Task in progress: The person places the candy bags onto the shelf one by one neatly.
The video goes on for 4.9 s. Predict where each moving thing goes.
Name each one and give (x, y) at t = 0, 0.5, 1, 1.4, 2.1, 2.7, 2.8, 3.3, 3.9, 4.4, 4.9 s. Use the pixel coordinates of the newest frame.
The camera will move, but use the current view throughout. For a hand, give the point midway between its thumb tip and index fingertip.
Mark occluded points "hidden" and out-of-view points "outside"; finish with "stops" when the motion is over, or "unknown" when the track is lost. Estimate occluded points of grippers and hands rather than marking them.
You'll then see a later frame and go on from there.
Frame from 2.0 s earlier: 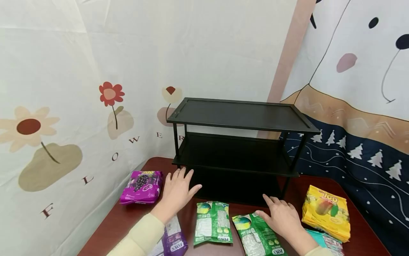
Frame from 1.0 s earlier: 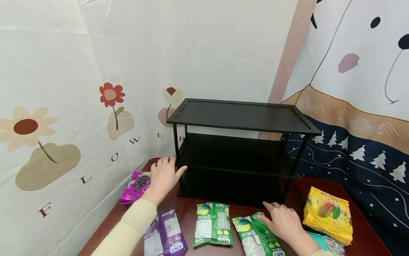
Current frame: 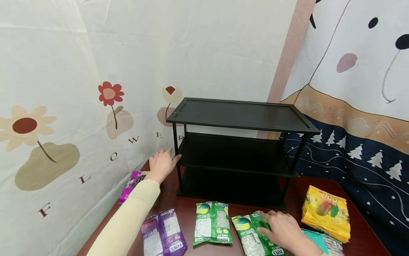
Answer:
green Fox's candy bag: (256, 237) (256, 237) (255, 235) (255, 234) (255, 231) (255, 227) (255, 227) (255, 225) (260, 221) (263, 226) (264, 229)
right hand: (254, 225) (253, 237) (253, 248) (253, 249) (250, 247) unknown

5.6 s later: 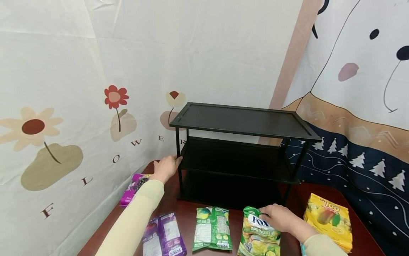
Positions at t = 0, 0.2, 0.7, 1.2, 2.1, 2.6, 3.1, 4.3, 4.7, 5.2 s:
green Fox's candy bag: (260, 234) (259, 235) (257, 238) (257, 238) (258, 238) (257, 237) hidden (259, 205) (260, 196) (263, 182)
right hand: (253, 217) (252, 218) (253, 211) (261, 222) (264, 242) (263, 241) unknown

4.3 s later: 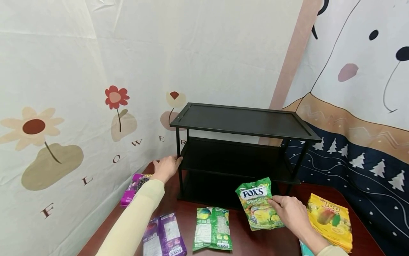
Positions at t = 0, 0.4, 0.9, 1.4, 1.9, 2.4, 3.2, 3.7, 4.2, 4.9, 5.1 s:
green Fox's candy bag: (259, 205) (261, 196) (263, 182) (267, 167) (273, 157) (275, 145) (285, 125) (290, 116) (288, 124) (284, 123) (283, 123)
right hand: (263, 203) (264, 194) (269, 181) (277, 166) (281, 154) (286, 141) (296, 119) (298, 109) (301, 111) (282, 128) (282, 132)

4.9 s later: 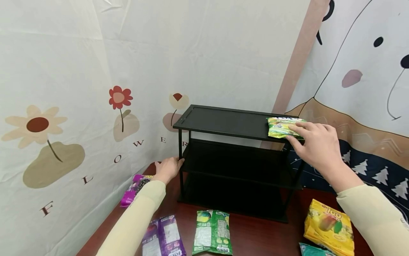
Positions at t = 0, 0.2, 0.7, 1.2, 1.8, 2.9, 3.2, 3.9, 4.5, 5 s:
right hand: (285, 133) (285, 136) (287, 136) (282, 136) (277, 138) (312, 138) (314, 146) (298, 165) (293, 176) (293, 177)

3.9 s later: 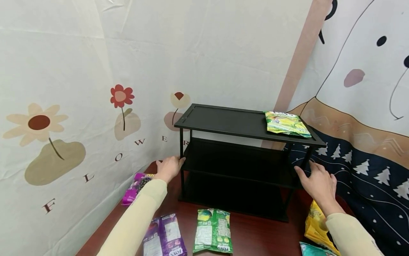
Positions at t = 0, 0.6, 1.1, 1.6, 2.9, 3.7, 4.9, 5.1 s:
purple Fox's candy bag: (163, 238) (163, 238) (163, 238) (163, 238) (163, 238) hidden hidden (175, 225)
left hand: (177, 161) (177, 162) (177, 158) (174, 157) (167, 203) unknown
right hand: (299, 165) (293, 175) stops

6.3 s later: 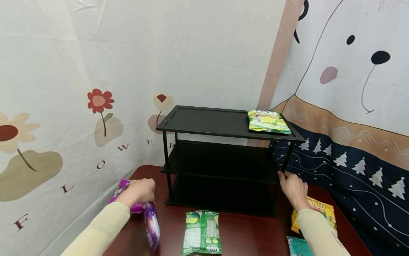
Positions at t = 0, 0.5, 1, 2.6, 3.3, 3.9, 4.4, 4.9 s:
purple Fox's candy bag: (151, 225) (163, 231) (163, 231) (159, 241) (156, 241) (156, 237) (156, 235) (160, 218)
left hand: (145, 198) (156, 198) (153, 213) (155, 231) (148, 228) unknown

